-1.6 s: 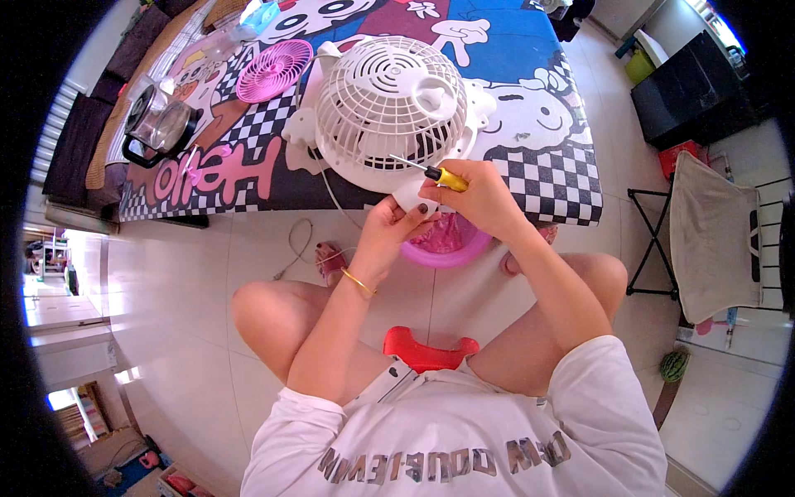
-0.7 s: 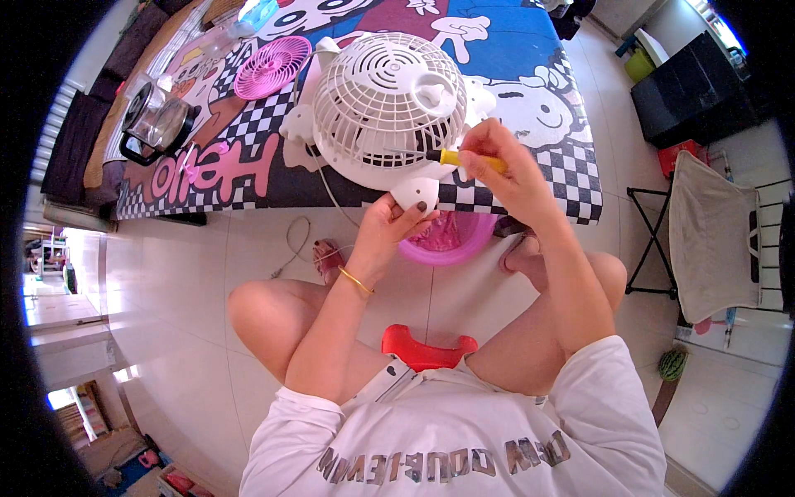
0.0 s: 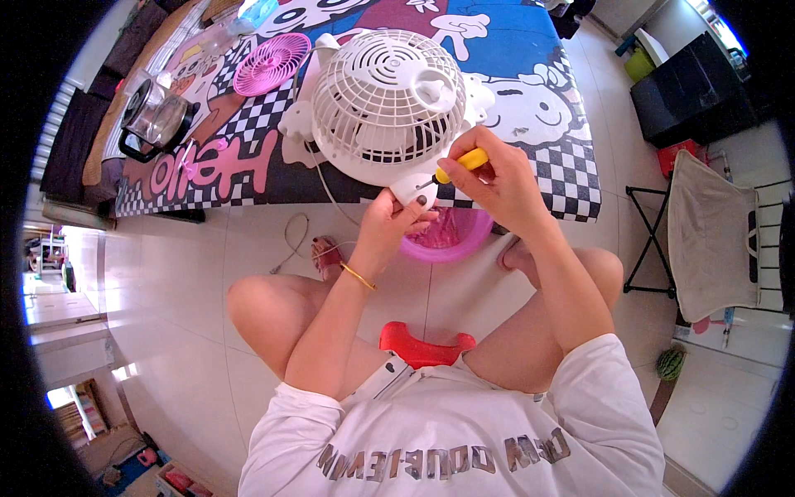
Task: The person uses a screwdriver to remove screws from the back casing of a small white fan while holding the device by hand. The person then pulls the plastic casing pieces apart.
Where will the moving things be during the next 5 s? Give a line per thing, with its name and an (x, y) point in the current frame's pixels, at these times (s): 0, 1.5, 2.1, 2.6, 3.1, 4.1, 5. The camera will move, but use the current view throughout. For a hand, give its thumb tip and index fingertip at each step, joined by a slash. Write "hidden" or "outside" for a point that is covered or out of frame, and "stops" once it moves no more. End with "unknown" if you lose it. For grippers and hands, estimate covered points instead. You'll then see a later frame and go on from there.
yellow-handled screwdriver: (451, 170) (428, 154) (434, 157) (436, 147) (429, 160) (429, 165) (428, 155)
left hand: (421, 194)/(421, 184) (428, 179)/(412, 168) (430, 172)/(424, 158) (437, 166)/(422, 148) (434, 166)/(426, 154) (441, 168)/(431, 151) (433, 167)/(431, 140)
right hand: (447, 164)/(460, 157) (407, 153)/(437, 140) (432, 163)/(424, 151) (433, 150)/(442, 150) (453, 157)/(434, 139) (430, 149)/(467, 151) (437, 153)/(459, 141)

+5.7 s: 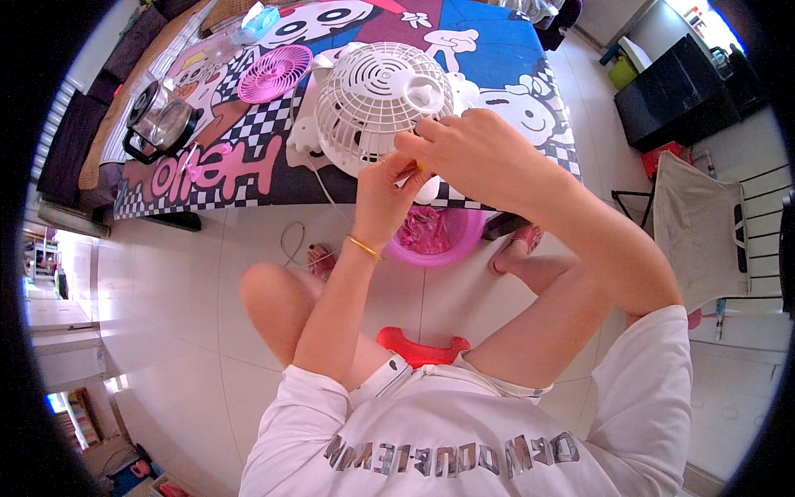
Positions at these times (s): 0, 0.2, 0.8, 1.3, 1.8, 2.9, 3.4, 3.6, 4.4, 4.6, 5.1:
yellow-handled screwdriver: (419, 165) (425, 164) (424, 160) (423, 156) hidden (435, 167) (482, 200) (465, 199) (471, 178) (477, 175) (507, 145)
left hand: (429, 169)/(424, 155) (433, 174)/(429, 158) (432, 167)/(420, 156) (434, 172)/(427, 144) (433, 167)/(425, 151) (410, 197)/(416, 196) (409, 197)/(416, 191) (410, 194)/(417, 188) (413, 190)/(416, 183) (410, 192)/(413, 184) (399, 192)/(394, 189)
right hand: (433, 157)/(422, 136) (442, 159)/(432, 142) (435, 164)/(441, 156) (434, 154)/(436, 136) (441, 156)/(456, 152) (444, 168)/(445, 149) (478, 178)/(466, 175) (463, 177)/(451, 176) (475, 163)/(479, 168) (484, 151)/(484, 160) (484, 139)/(490, 144)

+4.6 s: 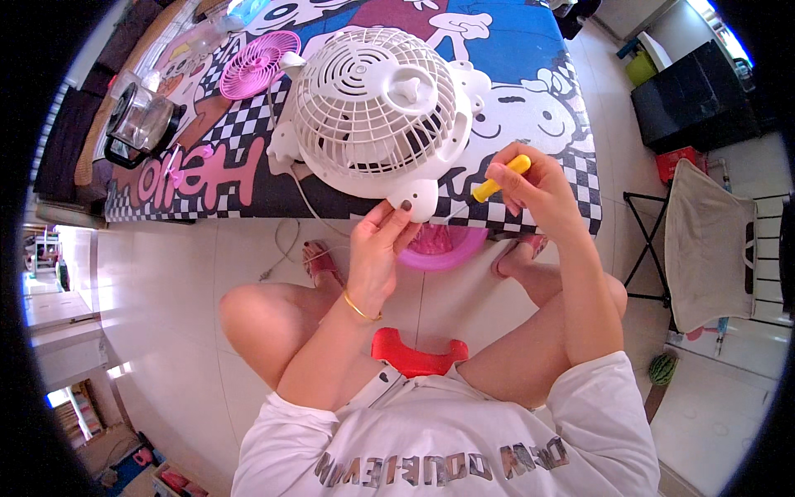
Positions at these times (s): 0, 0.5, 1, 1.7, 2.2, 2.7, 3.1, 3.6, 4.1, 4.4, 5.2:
small white fan: (376, 113) (375, 117) (361, 121) (306, 80) (312, 72) (348, 83) (344, 73) (339, 63) (335, 63) (333, 65) (329, 68)
yellow-handled screwdriver: (483, 193) (520, 158) (482, 141) outside outside (417, 5) outside outside outside outside outside
left hand: (406, 204)/(410, 193) (392, 207)/(387, 200) (356, 203)/(350, 205) (207, 114)/(235, 98) (220, 86)/(234, 78) (212, 55)/(246, 69) (215, 30)/(242, 64) (211, 20)/(239, 57) (212, 22)/(241, 57) (206, 24)/(236, 60) (204, 38)/(235, 67)
right hand: (492, 165)/(492, 174) (494, 150)/(501, 154) (455, 150)/(453, 118) (338, 18)/outside (339, 14)/outside (373, 16)/outside (364, 4)/outside outside outside outside outside

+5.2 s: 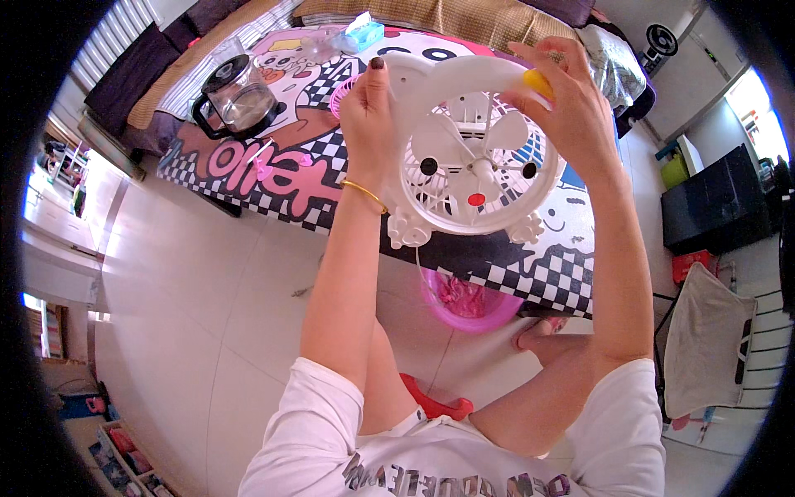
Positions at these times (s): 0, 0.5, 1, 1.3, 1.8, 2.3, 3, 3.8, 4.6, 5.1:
small white fan: (472, 144) (477, 144) (477, 144) (479, 172) (489, 223) (479, 233) (445, 210) (433, 217) (439, 214) (466, 219)
yellow-handled screwdriver: (537, 83) (537, 107) (524, 96) (510, 85) (516, 139) (504, 153) (386, 120) (307, 156) (302, 129) (390, 70)
small pink plastic piece: hidden hidden hidden hidden hidden hidden (296, 159) (305, 164) (320, 132) (341, 92)
left hand: (378, 62)/(387, 102) (388, 76)/(407, 98) (392, 90)/(412, 95) (367, 102)/(388, 112) (392, 147)/(413, 164) (382, 164)/(399, 182) (343, 192)/(362, 206) (344, 193)/(361, 203) (351, 190)/(369, 207) (367, 176)/(383, 196)
right hand: (513, 88)/(518, 50) (523, 113)/(527, 77) (515, 98)/(522, 66) (500, 102)/(494, 68) (511, 158)/(503, 124) (497, 170)/(490, 133) (392, 150)/(373, 134) (317, 165)/(312, 160) (297, 147)/(303, 142) (364, 98)/(365, 97)

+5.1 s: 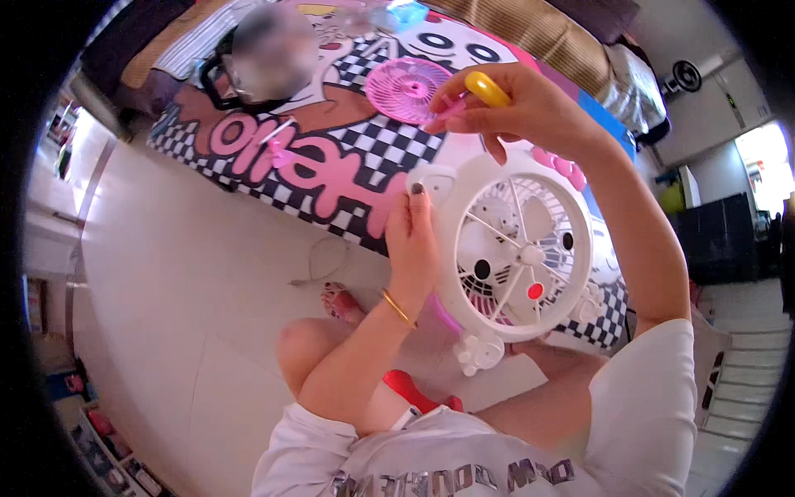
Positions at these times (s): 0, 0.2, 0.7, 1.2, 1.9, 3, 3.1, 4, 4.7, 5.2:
small white fan: (513, 251) (523, 253) (534, 260) (533, 260) (533, 260) (534, 260) (534, 260) (534, 255) (501, 247) (470, 245)
yellow-handled screwdriver: (486, 89) (555, 148) (557, 183) (539, 184) (526, 168) (521, 164) (519, 167) (503, 108) (390, 145) (295, 136)
small pink plastic piece: (447, 114) (521, 169) (539, 192) (527, 183) (502, 184) (501, 196) (501, 193) (489, 147) (398, 168) (381, 168)
left hand: (417, 187)/(428, 209) (434, 187)/(443, 211) (461, 187)/(468, 209) (465, 187)/(477, 202) (466, 185)/(477, 200) (462, 184)/(476, 192) (463, 185)/(478, 188) (459, 185)/(468, 205) (398, 193)/(416, 204) (380, 200)/(397, 199)
right hand: (453, 115)/(446, 109) (520, 169)/(509, 156) (529, 196)/(516, 185) (514, 192)/(510, 172) (501, 183)/(504, 174) (504, 190)/(498, 177) (505, 190)/(498, 176) (478, 137)/(476, 128) (398, 165)/(395, 161) (297, 149)/(291, 133)

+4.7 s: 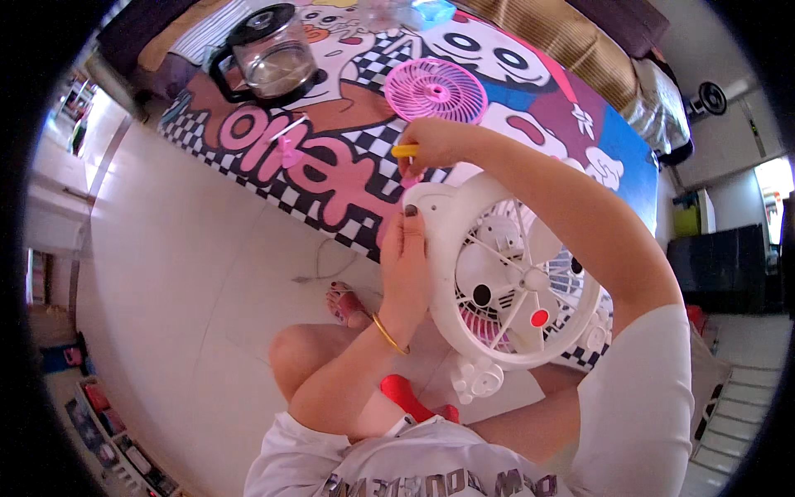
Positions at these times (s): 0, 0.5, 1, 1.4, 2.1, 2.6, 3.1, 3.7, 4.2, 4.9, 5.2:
small white fan: (515, 273) (483, 269) (471, 274) (481, 274) (540, 301) (539, 299) (542, 294) (519, 323) (530, 349) (491, 251) (485, 251)
yellow-handled screwdriver: (405, 152) (306, 135) (285, 144) (309, 156) (409, 176) (407, 161) (422, 144) (435, 135) (609, 313) (597, 288) (594, 293)
small pink plastic piece: (411, 179) (393, 179) (393, 179) (393, 179) hidden hidden hidden hidden hidden hidden hidden
pink plastic bow piece: (288, 153) (288, 153) hidden hidden hidden hidden (421, 171) (435, 167) (593, 333) (592, 299) (587, 297)
left hand: (409, 207)/(428, 220) (390, 212)/(408, 212) (396, 207)/(413, 219) (406, 208)/(418, 226) (471, 224)/(472, 242) (466, 224)/(472, 239) (463, 219)/(466, 238) (444, 239)/(451, 256) (485, 261)/(482, 255) (434, 155)/(445, 164) (429, 154)/(439, 160)
right hand: (413, 174)/(410, 169) (307, 150)/(302, 132) (279, 154)/(284, 126) (308, 163)/(305, 146) (414, 192)/(402, 168) (418, 181)/(414, 171) (423, 164)/(422, 150) (435, 166)/(439, 153) (587, 325)/(596, 313) (591, 295)/(595, 288) (586, 302)/(591, 286)

